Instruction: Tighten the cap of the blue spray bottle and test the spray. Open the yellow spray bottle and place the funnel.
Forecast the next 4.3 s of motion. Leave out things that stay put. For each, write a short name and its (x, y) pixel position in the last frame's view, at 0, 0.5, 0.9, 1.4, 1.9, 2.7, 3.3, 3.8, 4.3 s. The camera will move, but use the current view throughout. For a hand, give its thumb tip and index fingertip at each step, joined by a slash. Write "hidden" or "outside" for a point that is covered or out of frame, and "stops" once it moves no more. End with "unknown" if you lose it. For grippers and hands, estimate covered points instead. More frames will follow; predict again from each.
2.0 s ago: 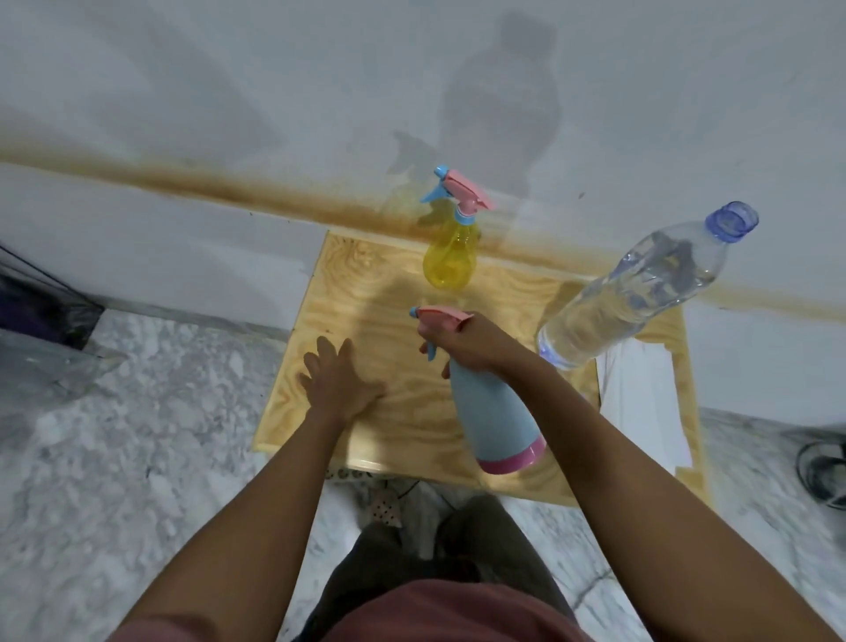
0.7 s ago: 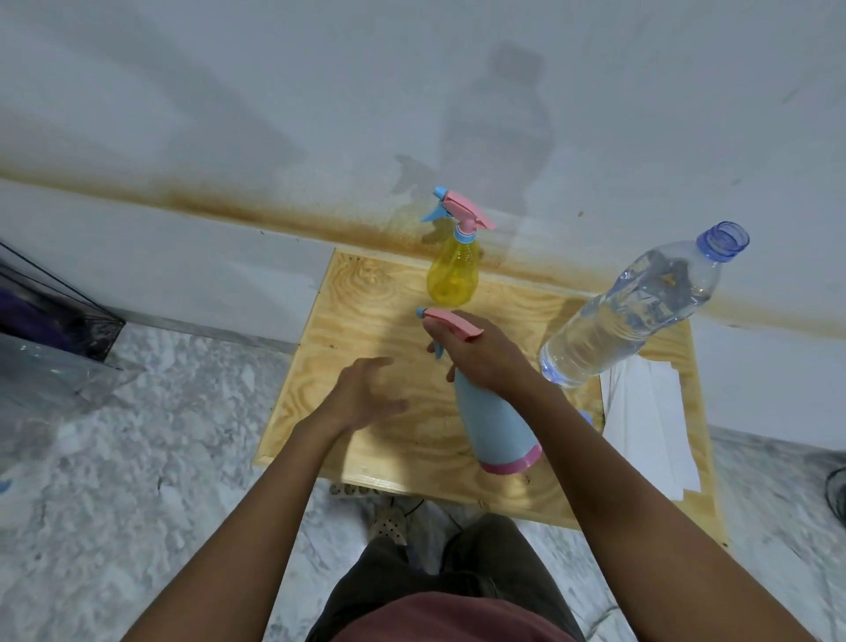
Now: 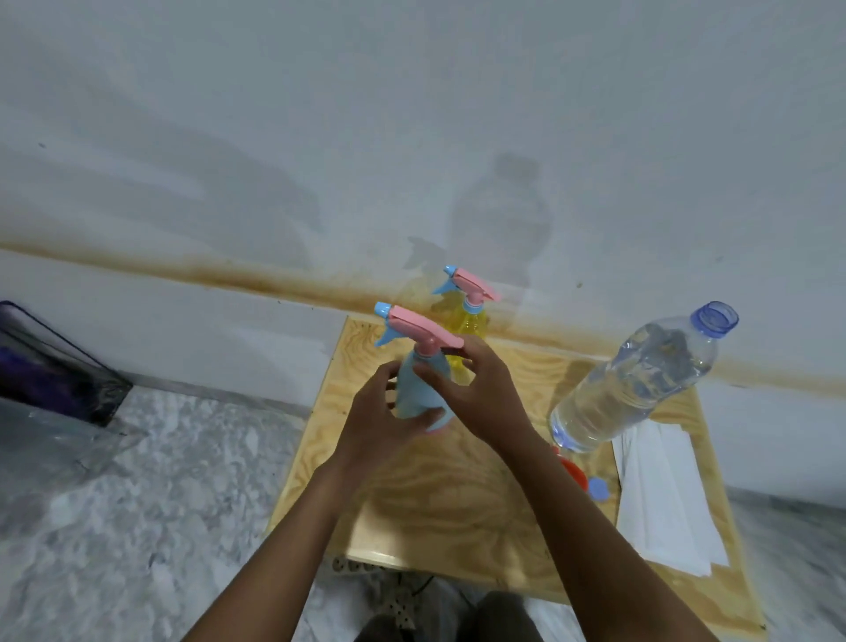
blue spray bottle: (423, 377) (393, 313) (390, 322) stops
yellow translucent bottle: (467, 327) (458, 335) (457, 332) (462, 368) (456, 435) (470, 462) (466, 449) (462, 448) (452, 442)
pink and blue spray head with tube: (471, 286) (469, 288) (469, 289) (481, 295) (476, 318) (491, 321) (502, 302) (477, 310) (590, 270)
left hand: (443, 413)/(410, 367) (409, 334)/(379, 309) (405, 344)/(379, 313) (448, 408)/(417, 359) (489, 434)/(458, 371) (491, 441)/(486, 395) (495, 431)/(486, 379) (491, 432)/(478, 385) (481, 461)/(450, 408)
right hand: (419, 367)/(433, 340) (461, 316)/(485, 305) (463, 304)/(477, 300) (474, 324)/(486, 319) (462, 363)/(476, 348) (498, 353)/(487, 314) (488, 340)/(473, 328) (460, 354)/(481, 330) (571, 312)/(591, 292)

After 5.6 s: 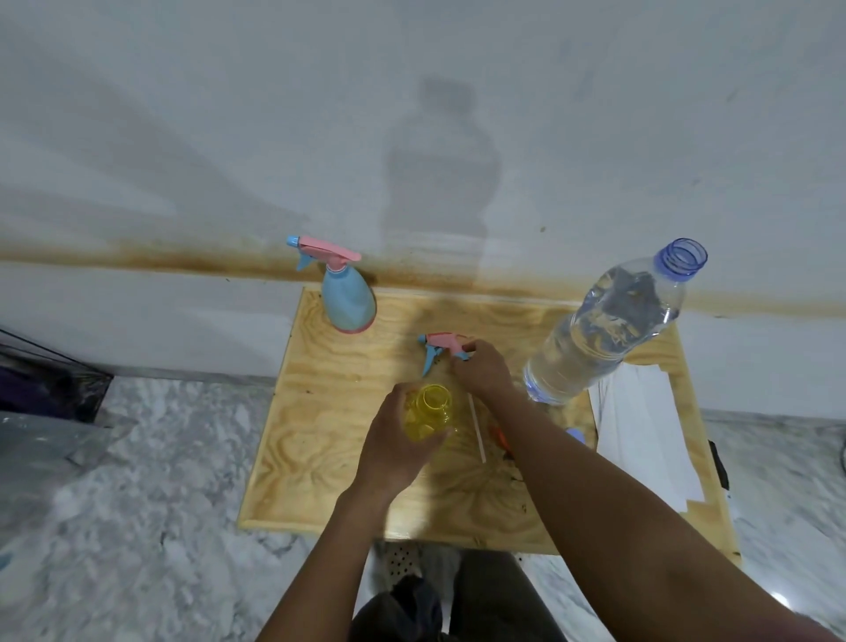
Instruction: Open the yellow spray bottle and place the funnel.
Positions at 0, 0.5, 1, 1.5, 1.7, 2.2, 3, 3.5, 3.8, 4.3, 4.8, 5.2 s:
orange-red funnel: (500, 436) (500, 436) (500, 436) (529, 451) (526, 451) (539, 441) (461, 422) (451, 433) (445, 426) (453, 425) (471, 416) (475, 413)
left hand: (452, 429)/(427, 394) (454, 431)/(426, 396) (452, 431)/(423, 391) (456, 434)/(429, 383) (453, 432)/(434, 392) (456, 432)/(433, 394) (406, 425)/(403, 381) (419, 397)/(423, 381) (417, 391)/(415, 358) (417, 384)/(422, 353) (418, 377)/(432, 361) (414, 380)/(424, 364)
right hand: (454, 352)/(462, 348) (457, 359)/(469, 343) (514, 388)/(512, 373) (547, 434)/(549, 420) (545, 433)/(546, 422) (560, 421)/(554, 412) (499, 381)/(490, 380) (493, 389)/(484, 391) (486, 385)/(481, 382) (624, 356)/(672, 336) (596, 324)/(650, 276) (592, 318)/(651, 268)

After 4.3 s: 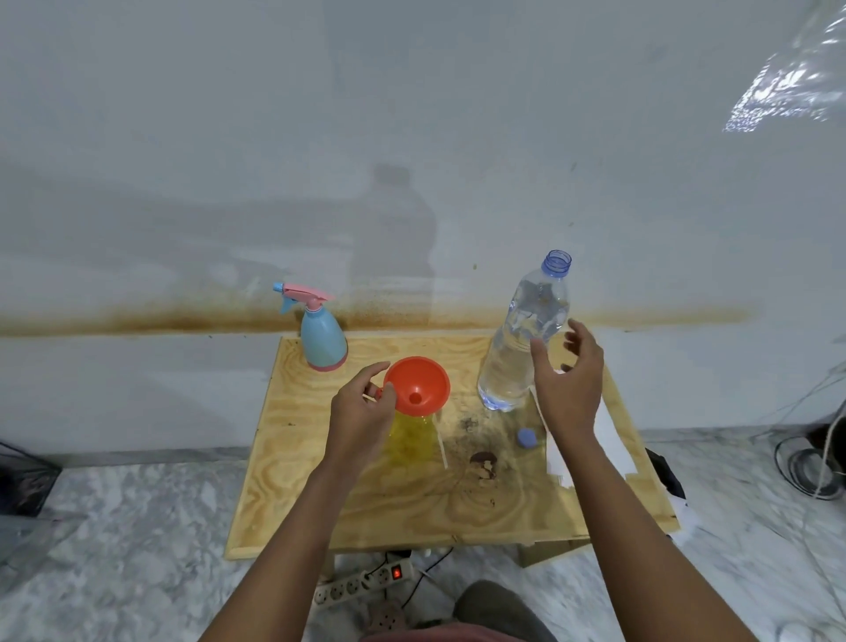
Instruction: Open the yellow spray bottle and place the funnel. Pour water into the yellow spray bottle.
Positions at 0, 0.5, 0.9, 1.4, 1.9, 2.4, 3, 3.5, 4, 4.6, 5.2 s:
large clear water bottle: (525, 334) (530, 331) (529, 331) (535, 315) (543, 390) (550, 453) (555, 465) (566, 467) (571, 468) stops
right hand: (536, 337)/(567, 321) (516, 320)/(548, 285) (513, 317)/(548, 280) (521, 301)/(560, 255) (508, 355)/(510, 301) (493, 403)/(482, 359) (486, 414)/(473, 387) (487, 408)/(478, 396) stops

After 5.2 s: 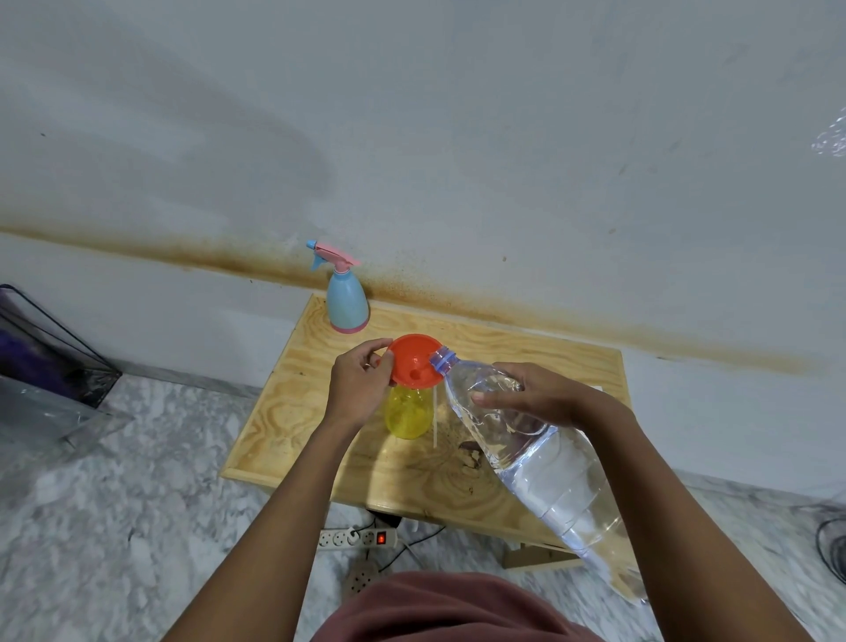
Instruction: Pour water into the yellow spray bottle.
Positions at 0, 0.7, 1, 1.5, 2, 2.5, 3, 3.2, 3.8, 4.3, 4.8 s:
orange-red funnel: (416, 360) (414, 361) (416, 360) (416, 361) (414, 362) (415, 362) (415, 361) (429, 357) (480, 373) (477, 407) (475, 410)
large clear water bottle: (542, 470) (530, 460) (513, 435) (530, 332) (530, 309) (530, 309) (534, 299) stops
left hand: (387, 351)/(392, 338) (385, 350)/(390, 337) (385, 350)/(390, 337) (386, 350)/(390, 338) (385, 351)/(388, 339) (385, 352)/(389, 340) (389, 352)/(390, 339) (371, 353)/(382, 342) (424, 396)/(413, 368) (423, 400)/(417, 371) (426, 403)/(416, 372)
right hand: (471, 396)/(468, 385) (467, 399)/(459, 369) (473, 399)/(469, 349) (515, 304)/(556, 263) (516, 281)/(562, 254) (525, 293)/(572, 274) (439, 361)/(439, 359) (455, 356)/(449, 352) (503, 374)/(502, 363) (496, 406)/(496, 400) (496, 399)/(498, 386)

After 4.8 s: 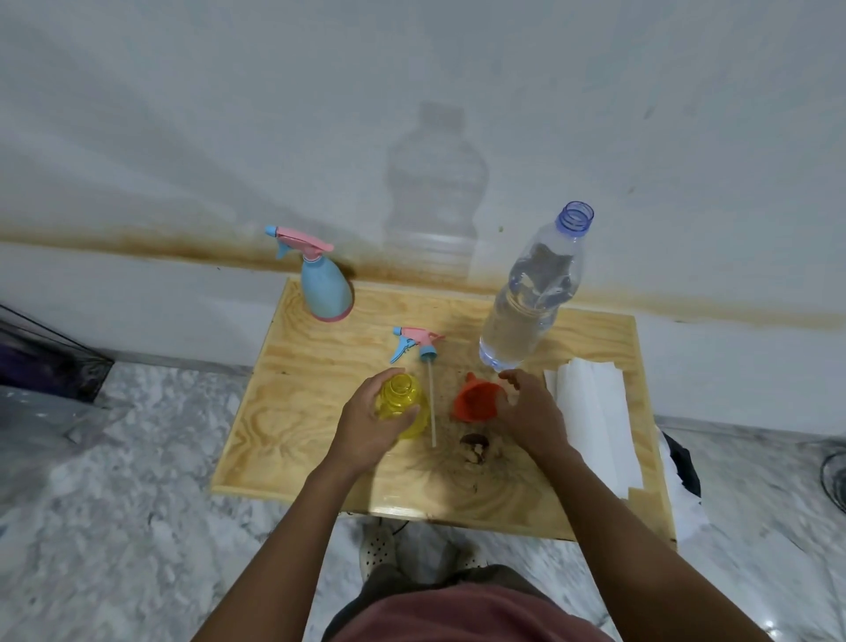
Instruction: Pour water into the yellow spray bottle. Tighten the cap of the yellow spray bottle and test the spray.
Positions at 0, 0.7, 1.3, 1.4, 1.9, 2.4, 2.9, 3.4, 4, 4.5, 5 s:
yellow translucent bottle: (402, 404) (401, 403) (399, 401) (400, 399) (397, 393) (398, 395) (400, 393) (411, 385) (417, 363) (436, 361) (436, 357)
pink and blue spray head with tube: (416, 338) (414, 338) (449, 266) (468, 244) (488, 234) (417, 292) (410, 284) (429, 258) (453, 237) (444, 227) (431, 229)
left hand: (419, 409)/(406, 373) (417, 412)/(406, 373) (414, 419)/(393, 380) (413, 415)/(395, 381) (418, 406)/(394, 359) (420, 390)/(402, 359) (426, 381)/(406, 340) (435, 363)/(419, 321) (443, 340)/(428, 295) (462, 335)/(446, 293) (460, 333)/(451, 291)
right hand: (498, 392)/(500, 375) (416, 351)/(435, 347) (448, 293)/(452, 283) (462, 277)/(466, 259) (469, 269)/(479, 238) (411, 326)/(407, 302) (407, 326)/(423, 317) (415, 301)/(410, 284) (416, 283)/(415, 258) (427, 278)/(436, 246) (436, 268)/(442, 260)

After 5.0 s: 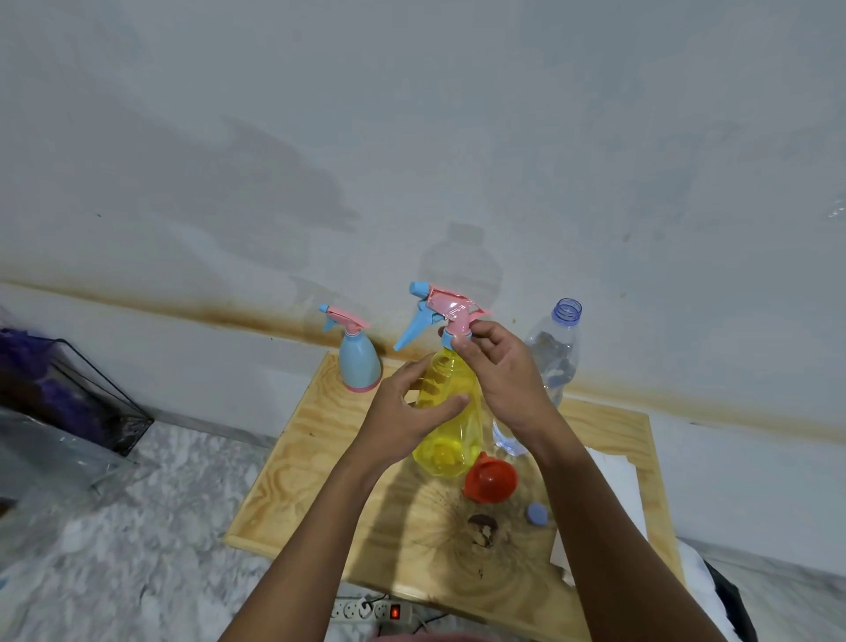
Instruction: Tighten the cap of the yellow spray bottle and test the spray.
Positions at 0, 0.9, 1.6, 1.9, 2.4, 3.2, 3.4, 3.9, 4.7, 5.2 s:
yellow translucent bottle: (447, 417) (431, 469) (451, 513) (447, 511) (455, 514) (415, 459) (413, 427) (405, 371) (407, 358) (414, 363)
pink and blue spray head with tube: (448, 308) (432, 342) (396, 420) (395, 420) (397, 423) (413, 368) (403, 350) (402, 324) (414, 324) (415, 327)
left hand: (467, 393)/(462, 358) (439, 444)/(452, 420) (358, 497)/(317, 477) (359, 497)/(319, 476) (360, 498)/(319, 477) (432, 475)/(422, 416) (432, 438)/(412, 397) (416, 384)/(400, 354) (423, 374)/(408, 346) (424, 375)/(403, 350)
right hand: (450, 339)/(455, 332) (410, 342)/(395, 342) (371, 415)/(376, 425) (375, 416)/(382, 438) (375, 419)/(384, 436) (395, 368)/(391, 371) (391, 363)/(403, 346) (403, 340)/(407, 333) (416, 340)/(422, 329) (431, 359)/(433, 347)

